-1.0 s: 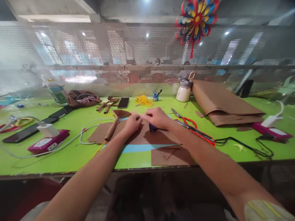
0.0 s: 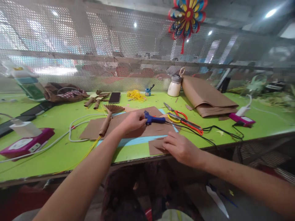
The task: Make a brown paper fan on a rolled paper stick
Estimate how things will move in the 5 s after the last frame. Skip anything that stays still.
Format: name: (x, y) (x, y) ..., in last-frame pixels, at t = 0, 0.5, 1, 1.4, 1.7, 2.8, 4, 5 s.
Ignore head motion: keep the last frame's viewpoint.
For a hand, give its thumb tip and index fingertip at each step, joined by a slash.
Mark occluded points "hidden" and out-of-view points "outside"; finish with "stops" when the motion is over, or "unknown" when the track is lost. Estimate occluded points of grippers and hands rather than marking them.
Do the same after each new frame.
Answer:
small brown paper piece: (159, 145) (166, 168) (158, 146) (151, 146) (152, 146) hidden hidden hidden
stack of blue and brown paper sheets: (136, 129) (136, 129) (136, 129) (136, 129) (136, 129) (137, 125) (138, 126) (140, 124)
left hand: (146, 121)/(144, 124) (146, 120)/(144, 124) (147, 122)/(145, 125) (147, 126)/(142, 127) (149, 131)/(145, 131) (153, 142)/(153, 137) (147, 129)/(148, 127) (144, 136)/(148, 134)
right hand: (166, 147)/(165, 151) (178, 181)/(167, 176) (165, 150)/(157, 151) (153, 147)/(149, 141) (182, 156)/(176, 145) (185, 148)/(181, 148) (178, 139)/(176, 140) (176, 131)/(176, 136)

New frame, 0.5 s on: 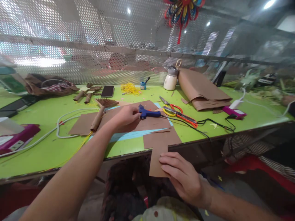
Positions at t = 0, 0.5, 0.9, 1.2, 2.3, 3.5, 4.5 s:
small brown paper piece: (159, 161) (152, 141) (145, 141) (147, 141) hidden hidden hidden
left hand: (141, 115)/(139, 118) (142, 116)/(139, 119) (141, 120)/(136, 121) (143, 126)/(139, 125) (147, 136)/(147, 131) (141, 123)/(142, 122) (138, 131)/(142, 128)
right hand: (171, 173)/(161, 169) (159, 144)/(151, 145) (147, 142)/(143, 136) (176, 149)/(170, 139) (179, 142)/(176, 141) (172, 132)/(171, 134) (171, 125)/(170, 130)

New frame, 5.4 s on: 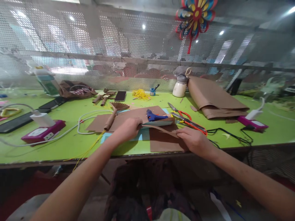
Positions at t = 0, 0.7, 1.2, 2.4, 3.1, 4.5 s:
brown paper sheet: (164, 130) (183, 134) (156, 134) (160, 135) (159, 134) (168, 107)
left hand: (140, 126)/(140, 130) (142, 125)/(140, 130) (138, 130)/(141, 131) (142, 133)/(142, 134) (143, 134)/(143, 135) (151, 124)/(155, 119)
right hand: (182, 137)/(177, 139) (207, 132)/(203, 132) (176, 135)/(172, 137) (177, 131)/(175, 132) (177, 133)/(175, 135) (184, 104)/(186, 107)

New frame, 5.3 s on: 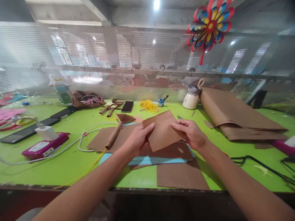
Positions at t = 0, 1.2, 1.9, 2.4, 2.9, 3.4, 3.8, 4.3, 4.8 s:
brown paper sheet: (163, 130) (163, 133) (165, 136) (165, 137) (166, 139) (167, 140) (163, 145) (163, 146) (160, 150)
left hand: (158, 125)/(157, 130) (161, 134)/(161, 128) (159, 134)/(161, 129) (159, 134)/(162, 127) (159, 135)/(163, 130) (152, 123)/(163, 130) (162, 140)/(158, 150) (163, 142)/(162, 147) (162, 141)/(153, 150)
right hand: (172, 126)/(175, 130) (170, 132)/(169, 129) (171, 132)/(167, 125) (171, 133)/(167, 123) (172, 132)/(172, 129) (174, 135)/(174, 133) (171, 139)/(169, 138) (174, 139)/(169, 140) (174, 142)/(165, 141)

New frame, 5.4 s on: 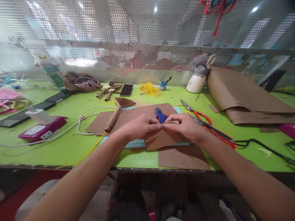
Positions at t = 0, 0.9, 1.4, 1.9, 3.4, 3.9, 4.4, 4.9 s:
brown paper sheet: (161, 136) (162, 135) (169, 132) (168, 132) (167, 125) (171, 121) (172, 124) (170, 123)
left hand: (166, 126)/(156, 135) (163, 126)/(156, 134) (164, 124)/(153, 131) (165, 125)/(160, 132) (164, 119)/(159, 126) (163, 123)/(164, 109) (157, 119)/(163, 112) (150, 121)/(161, 119)
right hand: (163, 127)/(164, 129) (164, 125)/(165, 126) (167, 121)/(169, 122) (172, 118)/(173, 120) (180, 120)/(172, 110) (180, 112)/(179, 110) (183, 114)/(183, 112) (182, 118)/(182, 120)

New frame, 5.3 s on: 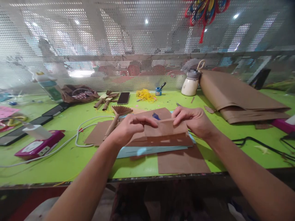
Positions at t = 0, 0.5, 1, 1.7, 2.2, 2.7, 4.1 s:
brown paper sheet: (166, 130) (160, 139) (162, 139) (163, 141) (165, 142) (163, 140) (158, 125)
left hand: (147, 130)/(157, 129) (161, 130)/(151, 140) (162, 129)/(152, 140) (162, 134)/(155, 141) (164, 135)/(155, 142) (164, 131)/(156, 137) (155, 121)/(153, 127)
right hand: (177, 124)/(176, 126) (171, 129)/(168, 137) (176, 127)/(165, 122) (164, 132)/(166, 134) (166, 128)/(171, 133) (165, 123)/(164, 125) (164, 126)/(160, 121)

